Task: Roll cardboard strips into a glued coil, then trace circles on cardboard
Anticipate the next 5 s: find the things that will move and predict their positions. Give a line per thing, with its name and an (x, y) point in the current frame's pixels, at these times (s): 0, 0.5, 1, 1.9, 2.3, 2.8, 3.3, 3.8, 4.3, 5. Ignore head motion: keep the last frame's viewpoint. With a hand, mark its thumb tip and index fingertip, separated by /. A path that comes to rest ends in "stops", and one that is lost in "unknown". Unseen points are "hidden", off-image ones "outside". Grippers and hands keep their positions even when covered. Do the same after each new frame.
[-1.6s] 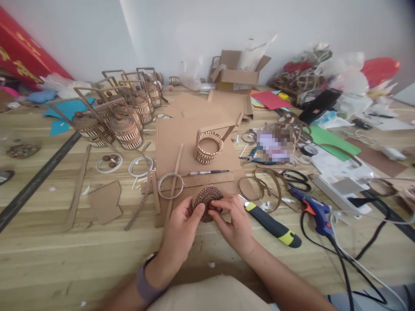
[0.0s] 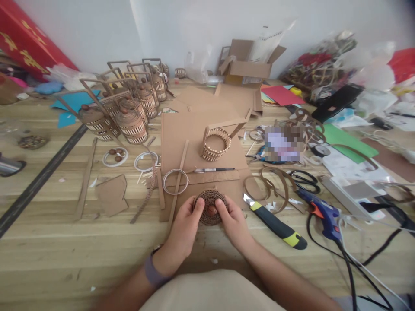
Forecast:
coiled cardboard lid with bead knob: (210, 207) (212, 210) (213, 202) (209, 202) (208, 202) (209, 203) (212, 201) (208, 200) (206, 198) (210, 204)
left hand: (206, 196)/(209, 204) (208, 197)/(214, 205) (207, 198)/(208, 200) (208, 200)/(204, 196) (208, 200)/(204, 197) (209, 200)/(204, 194) (208, 197)/(207, 199) (209, 201)/(205, 196) (207, 199)/(203, 195) (210, 202)/(206, 197)
right hand: (216, 198)/(209, 203) (221, 195)/(213, 208) (226, 191)/(213, 201) (217, 195)/(209, 202) (216, 196)/(207, 202) (215, 198)/(206, 201) (221, 192)/(211, 198) (215, 198)/(206, 200) (211, 202)/(205, 198) (216, 197)/(211, 206)

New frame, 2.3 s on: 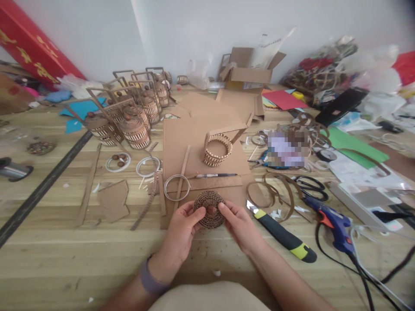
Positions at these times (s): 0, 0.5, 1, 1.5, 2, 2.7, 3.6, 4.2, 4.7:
right hand: (219, 203)/(209, 209) (217, 205)/(209, 208) (224, 199)/(213, 205) (218, 205)/(208, 207) (214, 209)/(207, 205) (219, 204)/(213, 213) (220, 205)/(215, 215) (220, 205)/(214, 206) (221, 204)/(213, 206)

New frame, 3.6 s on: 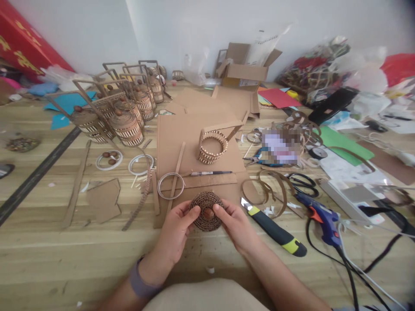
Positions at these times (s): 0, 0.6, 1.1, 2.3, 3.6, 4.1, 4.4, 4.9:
coiled cardboard lid with bead knob: (207, 212) (205, 204) (207, 206) (207, 205) (203, 202) (207, 208) stops
left hand: (205, 206)/(206, 206) (206, 207)/(205, 203) (206, 209)/(202, 200) stops
right hand: (213, 204)/(208, 214) (213, 203)/(207, 204) (214, 202)/(207, 204) (215, 201)/(206, 203) (217, 197)/(208, 201) (213, 205)/(207, 206) (214, 206)/(208, 207) (217, 199)/(206, 203)

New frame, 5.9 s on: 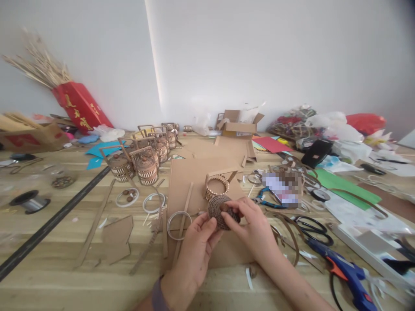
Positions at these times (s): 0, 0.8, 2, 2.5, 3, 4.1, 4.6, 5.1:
coiled cardboard lid with bead knob: (222, 212) (215, 184) (207, 215) (206, 216) (203, 208) (193, 217) (198, 217) (213, 254)
striped cardboard basket with handle: (217, 187) (217, 187) (207, 235) (207, 234) (204, 221) (194, 227) (198, 228) (210, 257)
left hand: (219, 218)/(215, 214) (221, 235)/(218, 235) (196, 194)/(201, 196) (195, 198)/(200, 200) (193, 196)/(197, 194) (177, 194)/(181, 192) (187, 192)/(191, 190) (192, 222)/(197, 219)
right hand: (225, 209)/(224, 207) (219, 179)/(217, 179) (235, 253)/(242, 253) (222, 239)/(226, 237) (228, 218)/(224, 219) (221, 205)/(217, 205) (229, 217)/(227, 218) (247, 245)/(245, 249)

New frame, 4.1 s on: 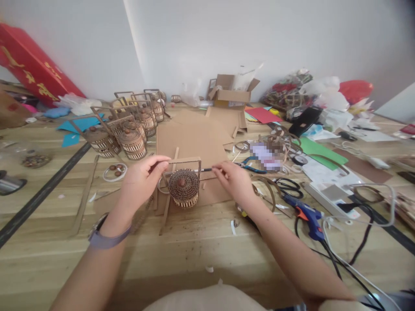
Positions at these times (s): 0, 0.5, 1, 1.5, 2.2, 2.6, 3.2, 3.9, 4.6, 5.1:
coiled cardboard lid with bead knob: (184, 184) (189, 184) (203, 212) (204, 226) (200, 222) (203, 217) (201, 216) (202, 215) (207, 226) (213, 232)
striped cardboard basket with handle: (185, 193) (189, 193) (200, 214) (199, 230) (197, 233) (201, 225) (200, 222) (200, 221) (206, 238) (209, 243)
left hand: (166, 164)/(171, 162) (176, 161)/(180, 160) (181, 187)/(187, 185) (188, 208)/(194, 205) (191, 213)/(194, 205) (204, 239)/(184, 188) (207, 234)/(181, 187) (208, 235)/(183, 189) (194, 237)/(198, 226) (195, 210)/(203, 204)
right hand: (211, 173)/(208, 174) (219, 183)/(217, 184) (234, 203)/(232, 207) (206, 224)/(207, 223) (207, 218)/(202, 213) (234, 220)/(226, 217) (226, 226)/(216, 219) (225, 227)/(217, 221) (224, 243)/(214, 230) (232, 239)/(231, 214)

